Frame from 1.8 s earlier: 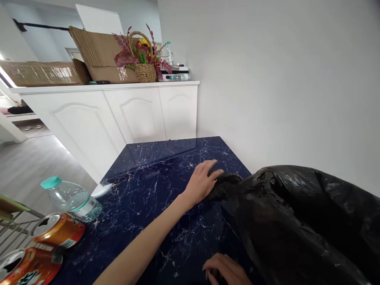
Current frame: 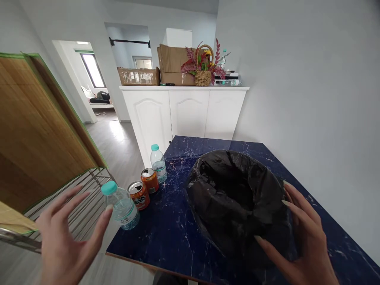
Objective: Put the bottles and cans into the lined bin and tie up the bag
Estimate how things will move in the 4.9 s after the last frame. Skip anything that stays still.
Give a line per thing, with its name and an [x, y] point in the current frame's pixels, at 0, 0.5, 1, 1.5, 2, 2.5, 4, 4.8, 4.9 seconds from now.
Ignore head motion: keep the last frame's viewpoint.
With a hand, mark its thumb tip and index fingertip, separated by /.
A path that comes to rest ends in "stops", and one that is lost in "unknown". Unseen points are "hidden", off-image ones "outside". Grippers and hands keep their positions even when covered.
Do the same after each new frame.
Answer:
brown plastic waste bin: [237, 210] [229, 205] stops
clear bottle with teal cap: [122, 207] [155, 183] [208, 146] [220, 177] [211, 190] [211, 190] [211, 190] hidden hidden
orange soda can: [150, 180] [150, 180] [150, 180] [150, 180] [150, 180] [150, 180] [150, 180] [167, 135] [197, 148]
right hand: [260, 228]/[277, 196] [283, 234]/[283, 215] [278, 229]/[267, 224] [270, 230]/[261, 226] [270, 229]/[261, 227] [269, 235]/[264, 229] [266, 233]/[260, 229] stops

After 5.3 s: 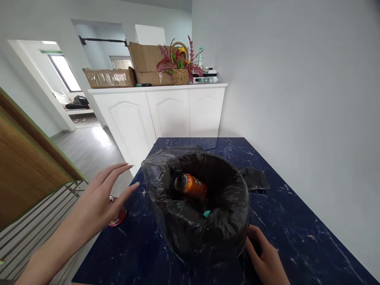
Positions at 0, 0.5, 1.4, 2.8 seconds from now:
black bin bag: [197, 204] [197, 204] [204, 204] [201, 194]
orange soda can: [116, 212] [102, 177] [200, 194] hidden
left hand: [136, 186]/[134, 167] [110, 181]/[95, 160] [161, 163]/[158, 163] [166, 213]/[165, 174]
right hand: [242, 235]/[239, 230] [242, 233]/[239, 229] [256, 211]/[248, 206] [239, 217]/[236, 182]

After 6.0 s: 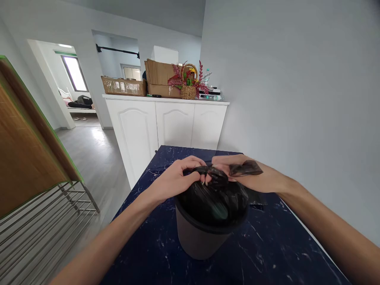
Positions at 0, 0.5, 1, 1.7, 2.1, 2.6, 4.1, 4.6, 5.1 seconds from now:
brown plastic waste bin: [205, 222] [205, 222] [205, 222] [205, 222] [205, 222] [202, 236] [190, 193] [187, 187] [185, 187]
black bin bag: [214, 194] [210, 195] [205, 198] [202, 199] [200, 202] [237, 179] [295, 246] [313, 254] [313, 254]
left hand: [203, 174]/[206, 184] [209, 172]/[212, 180] [203, 155]/[207, 166] [196, 150]/[198, 160] [200, 155]/[208, 162] [181, 203]/[175, 182] [192, 198]/[190, 192] [190, 200]/[193, 189] [187, 203]/[190, 191]
right hand: [216, 171]/[216, 184] [211, 161]/[208, 163] [210, 172]/[202, 175] [223, 213]/[218, 211] [197, 184]/[210, 191] [253, 109]/[253, 128] [320, 211]/[315, 212] [226, 226]/[221, 212] [223, 208]/[225, 198]

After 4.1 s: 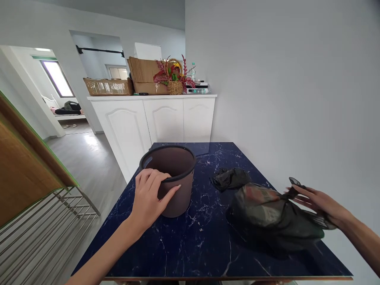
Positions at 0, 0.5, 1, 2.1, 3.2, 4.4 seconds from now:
brown plastic waste bin: [170, 179] [165, 173] [162, 173] [173, 180] stops
spare black bin bag: [230, 180] [230, 180] [230, 180] [208, 231] [180, 234] [230, 241]
left hand: [174, 184]/[170, 178] [172, 186]/[173, 175] [170, 189]/[171, 177] [190, 227]/[195, 214] [98, 167]/[105, 172] [187, 253]/[171, 253]
right hand: [293, 184]/[290, 186] [211, 207]/[208, 196] [212, 194]/[214, 185] [220, 224]/[221, 219] [254, 249]/[254, 242] [269, 239]/[251, 212]

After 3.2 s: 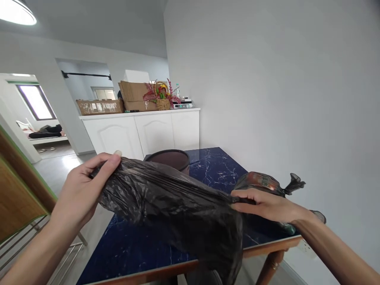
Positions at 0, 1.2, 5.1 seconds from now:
spare black bin bag: [181, 214] [218, 206] [157, 155]
left hand: [125, 154]/[124, 162] [185, 181]/[177, 188] [124, 155]/[124, 161]
right hand: [234, 207]/[236, 207] [225, 170]/[222, 171] unknown

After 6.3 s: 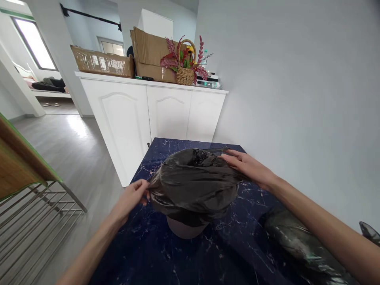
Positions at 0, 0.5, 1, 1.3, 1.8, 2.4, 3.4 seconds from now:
brown plastic waste bin: [189, 210] [189, 210] [189, 210] [189, 210] [189, 210] [198, 198] [266, 170]
spare black bin bag: [193, 184] [202, 187] [203, 201] [201, 194] [194, 198] [198, 193] [268, 167]
left hand: [156, 181]/[148, 193] [159, 189]/[157, 180] [159, 242]/[164, 248] [157, 249]/[152, 218] [158, 245]/[160, 233] [158, 239]/[161, 230] [159, 238]/[159, 229]
right hand: [223, 154]/[220, 150] [248, 191]/[242, 170] [249, 232]/[244, 239] [262, 200]/[251, 191] [193, 189]/[191, 188] [212, 216]/[220, 209] [279, 229]/[270, 212]

